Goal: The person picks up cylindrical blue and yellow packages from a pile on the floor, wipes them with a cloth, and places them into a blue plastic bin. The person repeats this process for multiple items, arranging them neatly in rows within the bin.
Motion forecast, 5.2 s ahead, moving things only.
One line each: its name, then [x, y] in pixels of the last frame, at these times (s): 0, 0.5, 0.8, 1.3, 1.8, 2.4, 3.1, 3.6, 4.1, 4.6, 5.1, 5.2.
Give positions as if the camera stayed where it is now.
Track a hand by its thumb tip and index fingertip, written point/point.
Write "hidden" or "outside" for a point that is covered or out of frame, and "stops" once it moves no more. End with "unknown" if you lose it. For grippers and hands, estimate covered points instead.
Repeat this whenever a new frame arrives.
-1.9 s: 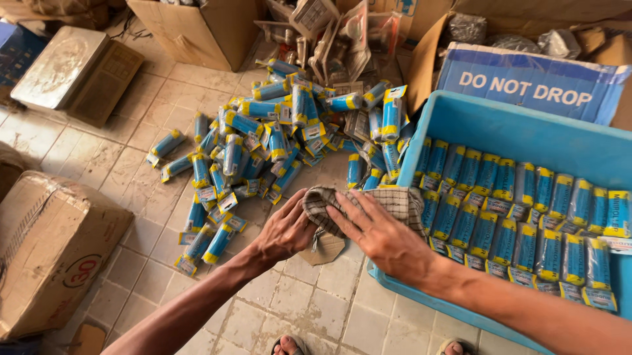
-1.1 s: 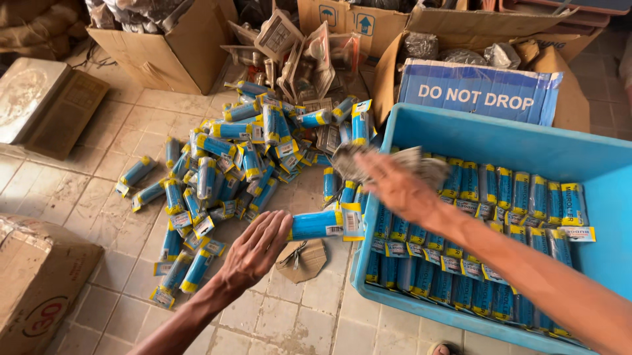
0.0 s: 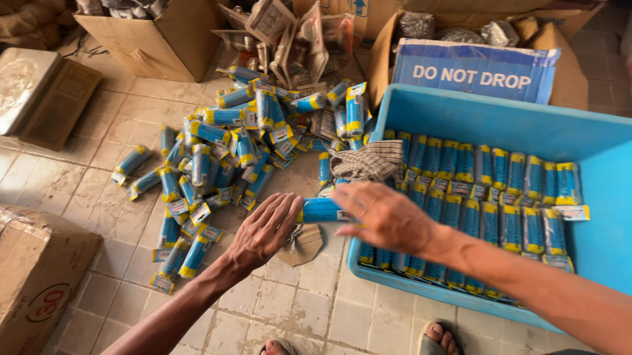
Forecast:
blue and yellow roller package: [322, 210] [505, 218] [572, 220] [572, 232] [571, 232] [561, 235] [556, 239] [556, 241] [555, 231] stops
left hand: [294, 218]/[304, 200] [479, 209]/[482, 186] [560, 217]/[554, 204] [540, 265]/[555, 218] [535, 263]/[549, 225] [532, 267]/[540, 227] [532, 266]/[545, 226] [504, 268]/[519, 223] [488, 254]/[503, 217] [470, 246]/[485, 214] [447, 240]/[471, 216] [451, 241]/[473, 219]
right hand: [342, 229]/[334, 194] [473, 247]/[498, 202] [548, 253]/[573, 221] [541, 253]/[561, 228] [540, 258]/[561, 229] [534, 253]/[556, 228] [534, 266]/[546, 232] [539, 273]/[542, 246] [498, 269]/[506, 229] [485, 263]/[489, 222] [483, 250]/[480, 215] [483, 255]/[477, 222]

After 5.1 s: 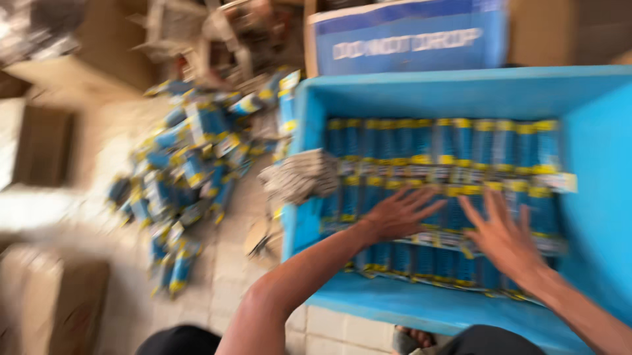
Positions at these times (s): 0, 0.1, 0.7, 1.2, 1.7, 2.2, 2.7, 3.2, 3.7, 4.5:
checkered cloth: [299, 177] [299, 177] [299, 177] [299, 177] [299, 177] [299, 177] [299, 177] [301, 152] [272, 203] [284, 201]
blue and yellow roller package: [209, 161] [209, 161] [209, 161] [209, 161] [202, 169] [212, 198] [224, 223] [235, 215] [221, 217] [221, 220]
left hand: [428, 228]/[449, 203] [429, 231]/[447, 209] [269, 242]/[266, 225] [234, 181]/[207, 165] [216, 188]/[206, 172] [203, 210]/[185, 193] [201, 225]/[206, 207] [213, 220]/[219, 203] [217, 222]/[224, 210] [202, 227]/[212, 213]
right hand: [469, 237]/[464, 199] [469, 242]/[462, 206] [327, 249]/[324, 242] [249, 189]/[239, 175] [240, 181]/[224, 153] [229, 205]/[227, 191] [282, 195]/[277, 180] [303, 160]/[310, 148] [280, 215]/[242, 209] [292, 203]/[263, 188]

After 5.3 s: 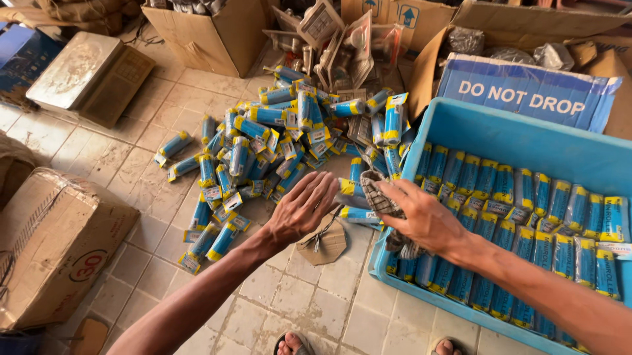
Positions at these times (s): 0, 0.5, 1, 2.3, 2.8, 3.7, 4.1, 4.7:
checkered cloth: [387, 207] [414, 264] [389, 189] [412, 201] [400, 193] [382, 177] [389, 179] [402, 184]
blue and yellow roller package: [354, 191] [364, 219] [346, 202] [342, 188] [340, 197] [339, 204] [348, 203] [402, 221]
left hand: [336, 201]/[340, 185] [340, 215]/[356, 201] [339, 199]/[345, 189] [310, 186]/[321, 175] [325, 197]/[332, 186] [307, 199]/[318, 187] [315, 197]/[327, 183] [390, 219]/[396, 194]
right hand: [378, 216]/[373, 185] [373, 222]/[372, 205] [367, 211]/[357, 177] [401, 190]/[373, 170] [378, 202]/[352, 185] [382, 190]/[379, 166] [394, 198]/[394, 163] [403, 230]/[398, 209]

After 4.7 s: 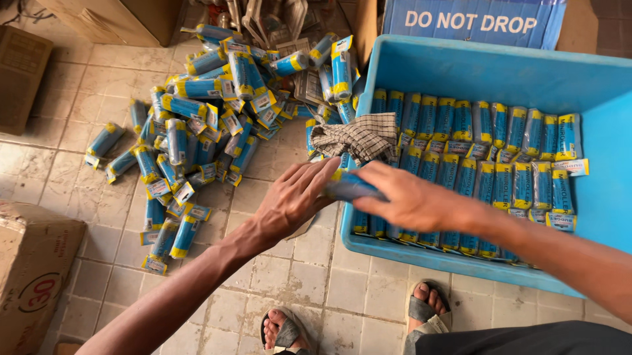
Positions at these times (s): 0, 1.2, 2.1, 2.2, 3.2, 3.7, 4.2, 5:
blue and yellow roller package: [354, 188] [361, 207] [362, 190] [359, 186] hidden hidden hidden hidden
blue and yellow roller package: hidden hidden hidden hidden [240, 153] [244, 147] [243, 144] [270, 144]
left hand: [339, 189]/[341, 161] [357, 232]/[355, 226] [373, 228]/[372, 223] [374, 228]/[371, 225] [237, 168]/[225, 151] [235, 167]/[231, 152] [219, 166]/[212, 146] [233, 153]/[235, 134]
right hand: [356, 198]/[351, 174] [362, 228]/[360, 227] [365, 228]/[369, 229] [371, 227]/[376, 228] [260, 172]/[262, 156] [245, 149]/[260, 150] [251, 144]/[256, 130] [349, 126]/[351, 119]

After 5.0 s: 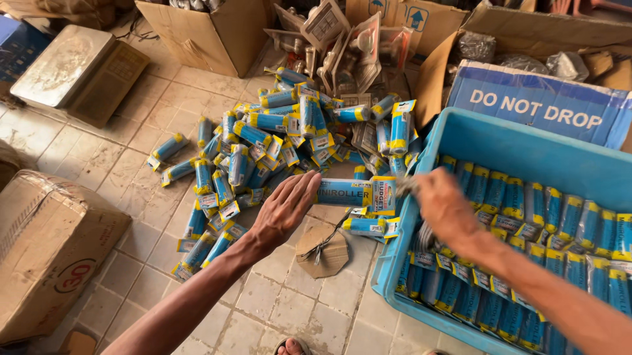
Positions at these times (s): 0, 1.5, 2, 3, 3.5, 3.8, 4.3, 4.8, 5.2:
checkered cloth: [420, 207] [411, 183] [383, 197] [411, 258] [417, 260] [449, 248] [387, 202] [390, 181] [392, 196]
blue and yellow roller package: [351, 193] [345, 198] [352, 198] [365, 200] [364, 205] [348, 190] [345, 188] [338, 186] [362, 184]
left hand: [313, 194]/[319, 177] [316, 203]/[325, 183] [319, 206]/[328, 187] [329, 202]/[337, 186] [323, 205]/[340, 191] [312, 189]/[324, 174] [314, 187]/[327, 177] [318, 192]/[330, 179] [324, 198]/[335, 187]
right hand: [416, 187]/[419, 181] [393, 198]/[367, 178] [377, 213]/[346, 196] [386, 204]/[390, 222] [372, 217]/[378, 227] [409, 198]/[406, 208] [395, 195]/[378, 171] [367, 205]/[348, 187] [359, 213]/[333, 198]

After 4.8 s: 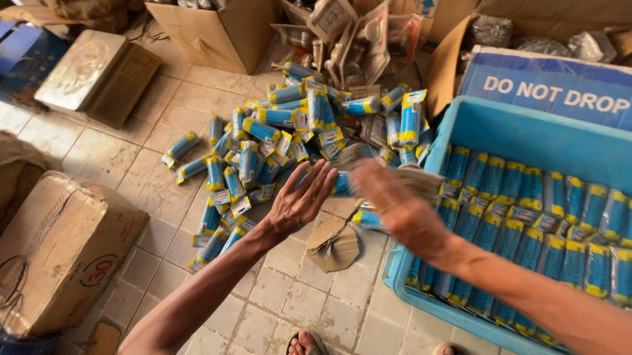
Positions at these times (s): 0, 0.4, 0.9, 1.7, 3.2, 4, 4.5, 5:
checkered cloth: [395, 177] [398, 193] [468, 160] [431, 169] stops
blue and yellow roller package: [343, 183] [366, 182] [347, 192] [389, 205] hidden hidden hidden hidden
blue and yellow roller package: [298, 185] [298, 185] [298, 185] [298, 185] [298, 185] [298, 185] [298, 185] [314, 184]
left hand: [324, 191]/[335, 177] [329, 196]/[340, 185] [307, 196]/[320, 181] [367, 204]/[375, 185] [435, 274]/[433, 276] [294, 225]/[296, 213] [297, 205]/[298, 186] [322, 205]/[313, 186]
right hand: [373, 202]/[353, 185] [365, 211]/[338, 196] [432, 162]/[423, 129] [394, 227]/[385, 185] [433, 294]/[437, 295] [335, 219]/[328, 213] [317, 188]/[308, 182] [319, 187]/[323, 168]

